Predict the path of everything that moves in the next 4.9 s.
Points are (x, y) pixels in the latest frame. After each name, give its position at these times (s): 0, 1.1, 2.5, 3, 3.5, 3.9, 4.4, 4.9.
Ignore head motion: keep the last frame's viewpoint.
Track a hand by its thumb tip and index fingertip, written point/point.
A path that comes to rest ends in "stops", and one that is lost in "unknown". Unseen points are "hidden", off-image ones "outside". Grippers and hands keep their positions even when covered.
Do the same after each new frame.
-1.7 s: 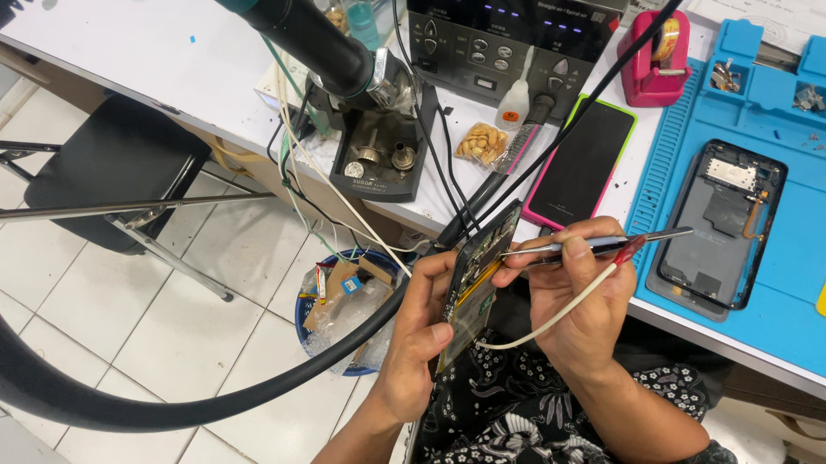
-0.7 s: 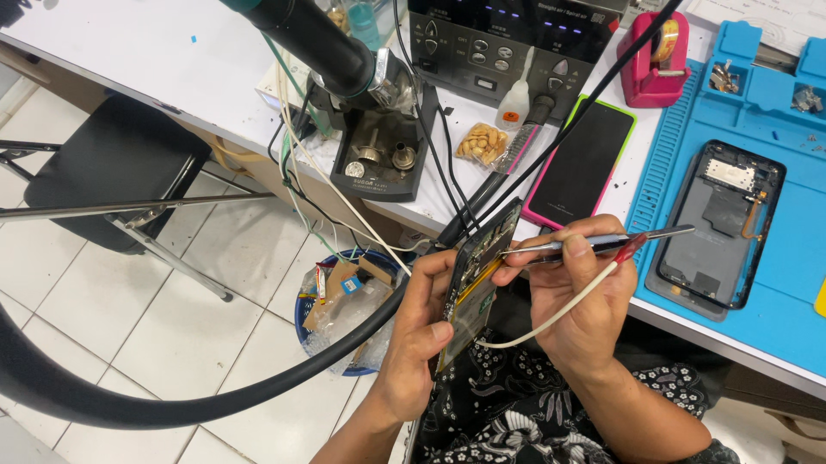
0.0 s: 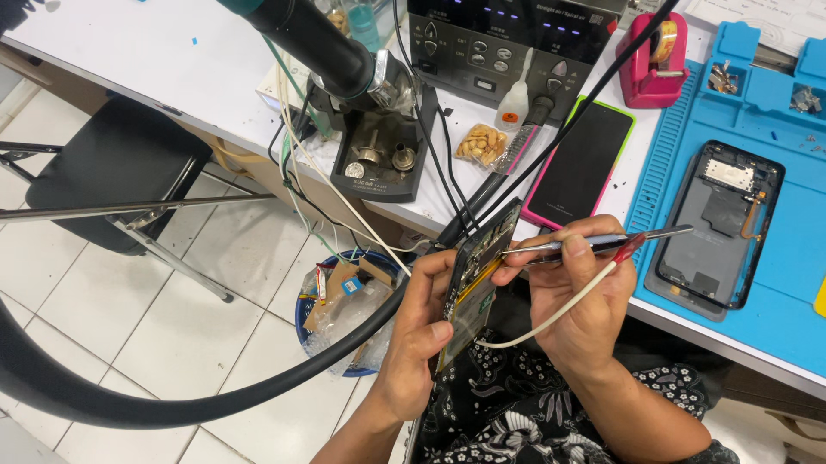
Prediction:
opened smartphone with cracked screen and exposed battery: (475, 282) (475, 283) (475, 283) (474, 283) (475, 283) (465, 280) (441, 266) (440, 268)
dark metal tweezers: (604, 240) (601, 241) (602, 240) (602, 240) (604, 240) (618, 250) (655, 280) (649, 262)
white cable with red alligator clip: (583, 294) (582, 294) (582, 293) (583, 292) (584, 293) (594, 307) (584, 331) (589, 326)
left hand: (446, 324)/(469, 264) (446, 324)/(473, 263) (446, 324)/(473, 263) (446, 324)/(470, 262) (447, 324)/(472, 262) (432, 311)/(460, 262) (404, 283)/(434, 223) (404, 284)/(436, 224)
right hand: (570, 239)/(562, 246) (570, 238)/(560, 245) (570, 238)/(559, 246) (570, 239)/(559, 245) (571, 238)/(560, 247) (592, 246)/(583, 249) (584, 271)/(583, 271) (634, 287)/(603, 267)

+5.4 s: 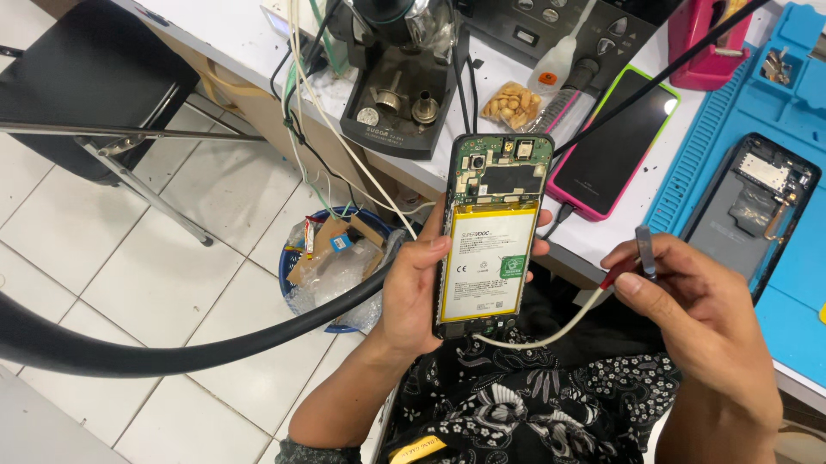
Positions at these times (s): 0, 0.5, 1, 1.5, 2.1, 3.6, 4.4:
opened smartphone with cracked screen and exposed battery: (490, 237) (493, 238) (510, 246) (535, 244) (539, 248) (537, 248) (419, 259)
dark metal tweezers: (647, 254) (662, 263) (655, 282) (652, 307) (581, 269) outside hidden
white cable with red alligator clip: (582, 312) (580, 296) (566, 280) (571, 318) (535, 316) (532, 330) (408, 337)
left hand: (449, 240)/(496, 191) (453, 243)/(501, 189) (472, 259)/(512, 203) (530, 263)/(522, 224) (539, 274)/(550, 257) (551, 288)/(539, 276) (400, 295)/(404, 281)
right hand: (622, 280)/(613, 268) (629, 274)/(633, 265) (611, 278)/(610, 261) (618, 313)/(605, 287) (570, 275)/(571, 270) outside (475, 278)/(483, 227)

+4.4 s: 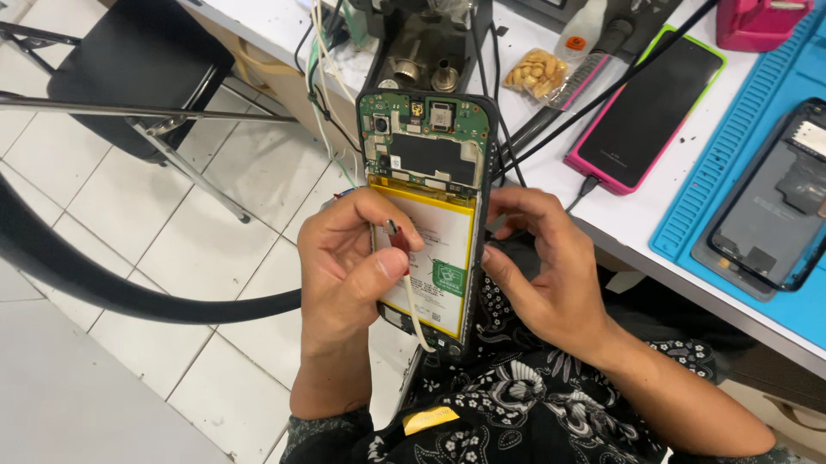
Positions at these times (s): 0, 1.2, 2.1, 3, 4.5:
opened smartphone with cracked screen and exposed battery: (423, 222) (356, 212) (377, 223) (363, 233) (678, 211)
white cable with red alligator clip: (410, 296) (332, 275) (348, 287) (330, 292) (526, 316)
left hand: (401, 255)/(409, 245) (303, 225)/(336, 225) (330, 242)/(353, 238) (315, 246)/(339, 246) (539, 326)/(533, 312)
right hand: (485, 247)/(495, 197) (435, 252)/(438, 236) (478, 251)/(473, 195) (443, 179)/(431, 173) (728, 286)/(734, 279)

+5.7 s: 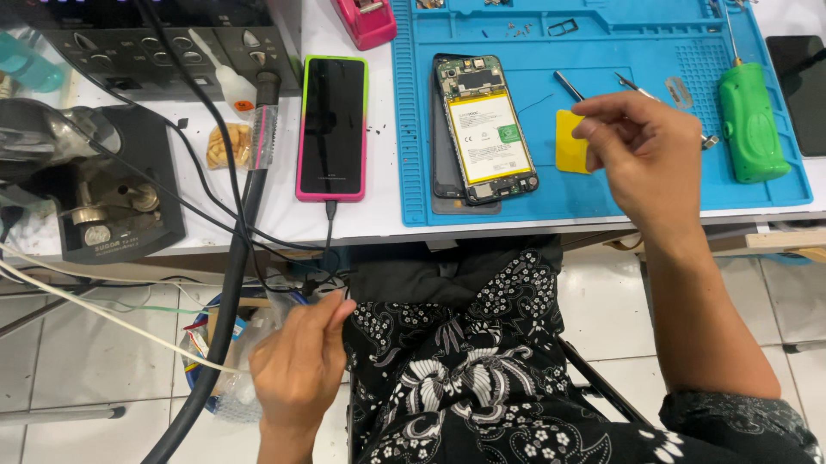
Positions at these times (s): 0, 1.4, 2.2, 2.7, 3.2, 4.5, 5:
opened smartphone with cracked screen and exposed battery: (487, 129) (487, 129) (487, 129) (487, 129) (485, 122) (621, 27) (602, 45)
left hand: (350, 304)/(336, 293) (412, 164)/(401, 158) (460, 82)/(450, 87) (460, 131)/(466, 118) (443, 151)/(460, 142) (476, 119)/(467, 113) (555, 64)/(554, 51)
right hand: (583, 125)/(576, 115) (584, 92)/(576, 87) (590, 85)/(587, 81) (491, 161)/(549, 104) (478, 178)/(519, 107) (717, 35)/(625, 17) (690, 74)/(590, 59)

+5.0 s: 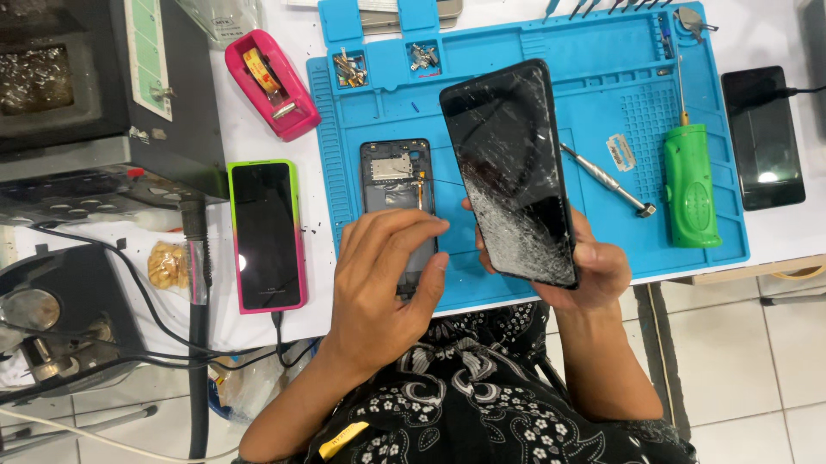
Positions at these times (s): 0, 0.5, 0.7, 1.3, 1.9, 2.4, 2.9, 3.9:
opened smartphone with cracked screen and exposed battery: (511, 174) (478, 188) (483, 192) (469, 219) (471, 217) (489, 214) (488, 187) (396, 209)
left hand: (442, 252)/(444, 230) (463, 255)/(456, 221) (474, 254)/(447, 224) (441, 241)/(427, 246) (434, 237)/(429, 228) (451, 227)/(445, 221) (406, 195)/(390, 153) (347, 308)/(346, 249)
right hand: (577, 252)/(498, 194) (483, 283)/(510, 190) (476, 273)/(514, 202) (519, 212)/(535, 197) (571, 189)/(540, 178) (560, 253)/(456, 221) (493, 256)/(502, 173) (368, 253)/(415, 191)

